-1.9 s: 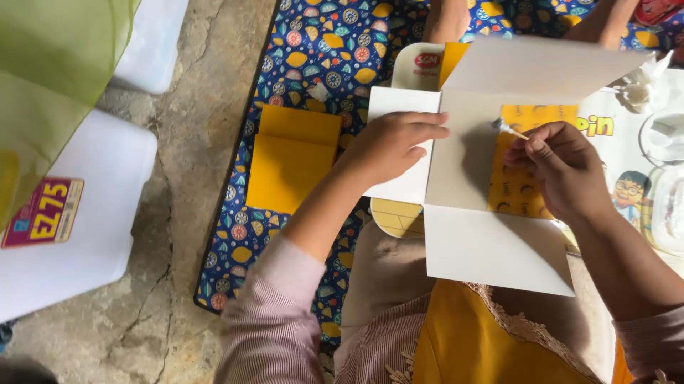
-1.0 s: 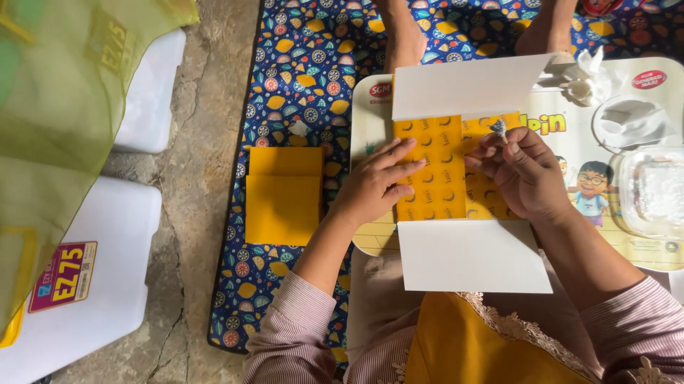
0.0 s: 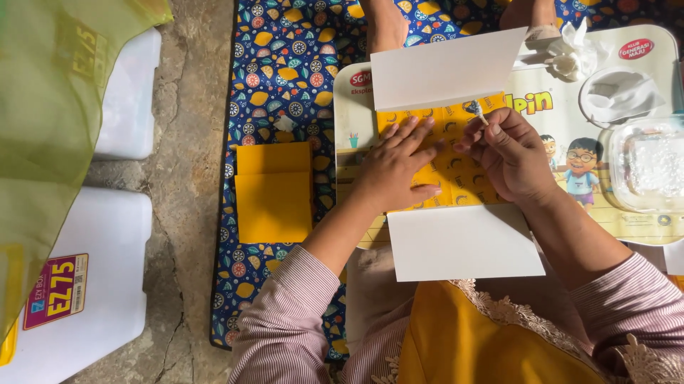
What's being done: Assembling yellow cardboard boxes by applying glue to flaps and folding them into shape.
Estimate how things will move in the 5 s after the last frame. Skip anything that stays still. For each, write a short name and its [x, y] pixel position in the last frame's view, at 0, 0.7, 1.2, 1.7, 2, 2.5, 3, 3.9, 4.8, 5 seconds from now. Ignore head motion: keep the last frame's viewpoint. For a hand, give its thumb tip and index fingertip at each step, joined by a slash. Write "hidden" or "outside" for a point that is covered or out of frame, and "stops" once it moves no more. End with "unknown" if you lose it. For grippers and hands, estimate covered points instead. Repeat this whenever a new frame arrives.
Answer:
glue applicator stick: [482, 117] [479, 119] [479, 114] [482, 114] [500, 106] [495, 110] [511, 102] outside outside outside
left hand: [441, 191]/[441, 150] [455, 154]/[441, 114] [420, 149]/[404, 107] [457, 158]/[459, 119] [450, 220]/[463, 184] [453, 147]/[458, 108] [443, 216]/[460, 174] [437, 216]/[455, 179] stops
right hand: [491, 122]/[488, 126] [489, 124]/[485, 128] [490, 120]/[486, 122] [492, 120]/[487, 124] [509, 118]/[503, 122] [505, 124]/[499, 125] [518, 117]/[514, 119] outside outside outside

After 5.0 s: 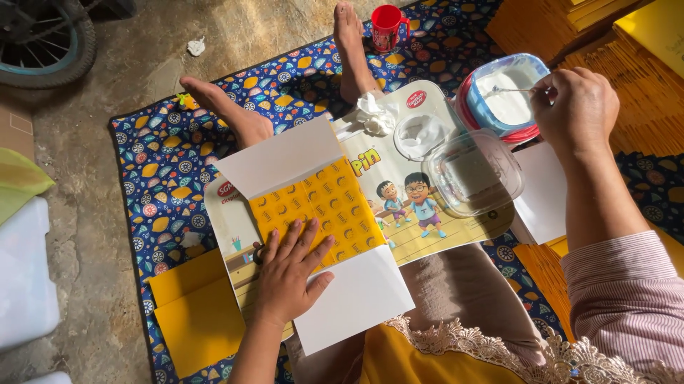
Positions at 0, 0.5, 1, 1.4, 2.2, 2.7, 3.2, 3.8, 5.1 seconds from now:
yellow patterned cardboard box with white flaps: [316, 219] [316, 219] [316, 219] [312, 216] [315, 223] [317, 219] [315, 218] [316, 224] [332, 231]
glue applicator stick: [515, 90] [511, 96] [511, 105] [528, 81] [520, 76] [512, 86] [513, 81] [509, 97] [469, 129]
left hand: [330, 272]/[332, 235] [329, 273]/[332, 235] [328, 275]/[330, 236] [323, 277]/[326, 240] [320, 272]/[322, 240] [323, 260]/[326, 233] [318, 256]/[311, 229] [268, 236]/[246, 216] [328, 211]/[318, 184]
right hand: [543, 91]/[544, 89] [545, 100]/[544, 104] [536, 114]/[541, 118] [553, 91]/[558, 90] [554, 83]/[549, 79] [539, 93]/[542, 94] [539, 89]/[545, 87] [537, 104]/[541, 108] [482, 114]/[477, 120]

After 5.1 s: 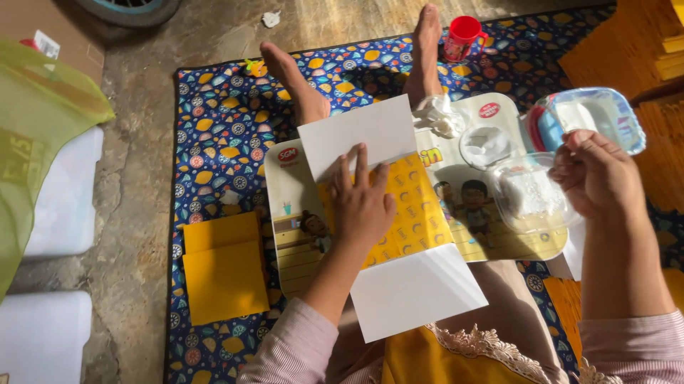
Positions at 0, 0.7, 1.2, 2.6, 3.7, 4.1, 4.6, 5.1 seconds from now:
glue applicator stick: [558, 147] [336, 153] [331, 165] [330, 125] [338, 115] [332, 119] [365, 104] [337, 117]
left hand: [388, 193]/[385, 165] [393, 189]/[375, 163] [394, 185]/[380, 157] [401, 186]/[385, 155] stops
right hand: [577, 136]/[572, 139] [361, 150]/[362, 146] [356, 157]/[355, 154] [352, 121]/[354, 117] [347, 108]/[349, 106] [350, 109]/[353, 107] [377, 99]/[375, 94] [354, 105]/[358, 106]

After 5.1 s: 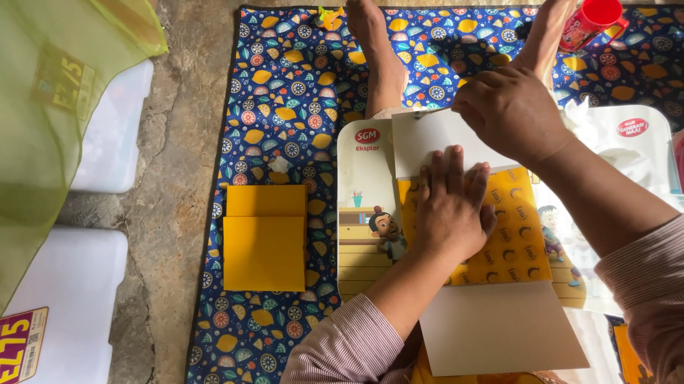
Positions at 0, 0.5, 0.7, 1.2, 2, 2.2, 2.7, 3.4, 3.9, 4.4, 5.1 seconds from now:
glue applicator stick: [434, 111] [500, 97] [528, 89] [416, 112] [518, 97] [540, 85] [409, 117] [438, 114] [410, 113] [419, 113] [530, 89]
right hand: [460, 100]/[464, 102] [530, 84]/[530, 78] [562, 73]/[565, 73] [439, 103]/[440, 97] [554, 87]/[536, 72] [580, 74]/[581, 73] [434, 113]/[436, 108] [456, 95]/[462, 96] [427, 100]/[433, 97] [438, 100]/[446, 99] [562, 64]/[567, 73]

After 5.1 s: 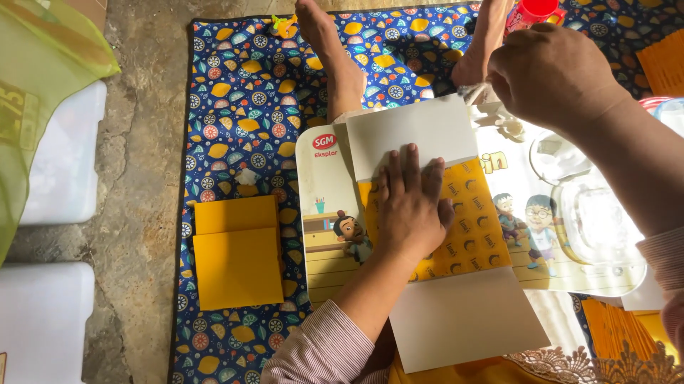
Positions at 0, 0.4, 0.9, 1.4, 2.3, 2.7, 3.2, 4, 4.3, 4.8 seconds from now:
glue applicator stick: [477, 86] [469, 107] [492, 143] [478, 141] [478, 121] [476, 135] [473, 119] [479, 142] [469, 100] [482, 138]
right hand: [502, 62]/[508, 70] [497, 94]/[499, 100] [524, 125]/[533, 138] [504, 112]/[512, 109] [504, 92]/[507, 91] [500, 107]/[499, 101] [501, 91]/[498, 96] [502, 117]/[512, 117] [494, 73]/[500, 82] [509, 108]/[519, 121]

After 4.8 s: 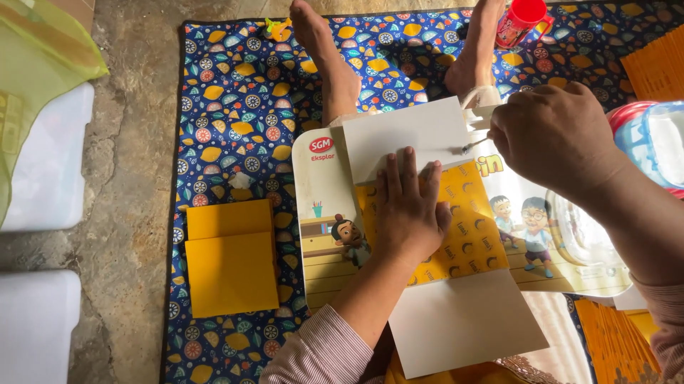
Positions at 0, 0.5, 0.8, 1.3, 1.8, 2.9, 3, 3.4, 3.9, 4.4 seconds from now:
glue applicator stick: [477, 143] [392, 144] [364, 168] [353, 140] [360, 156] [357, 105] [357, 134] [361, 165] [348, 97] [389, 79]
left hand: [444, 201]/[434, 162] [444, 204]/[434, 165] [446, 200]/[428, 172] [445, 196]/[434, 170] [448, 199]/[437, 175] [444, 197]/[431, 158] [442, 198]/[430, 158] [441, 194]/[430, 189] [441, 195]/[429, 157] [444, 202]/[431, 163]
right hand: [504, 114]/[512, 127] [417, 125]/[415, 127] [379, 152]/[385, 146] [365, 123]/[376, 126] [373, 134]/[388, 138] [376, 80]/[381, 88] [377, 106]/[384, 110] [378, 147]/[387, 146] [370, 72]/[374, 80] [418, 74]/[421, 73]

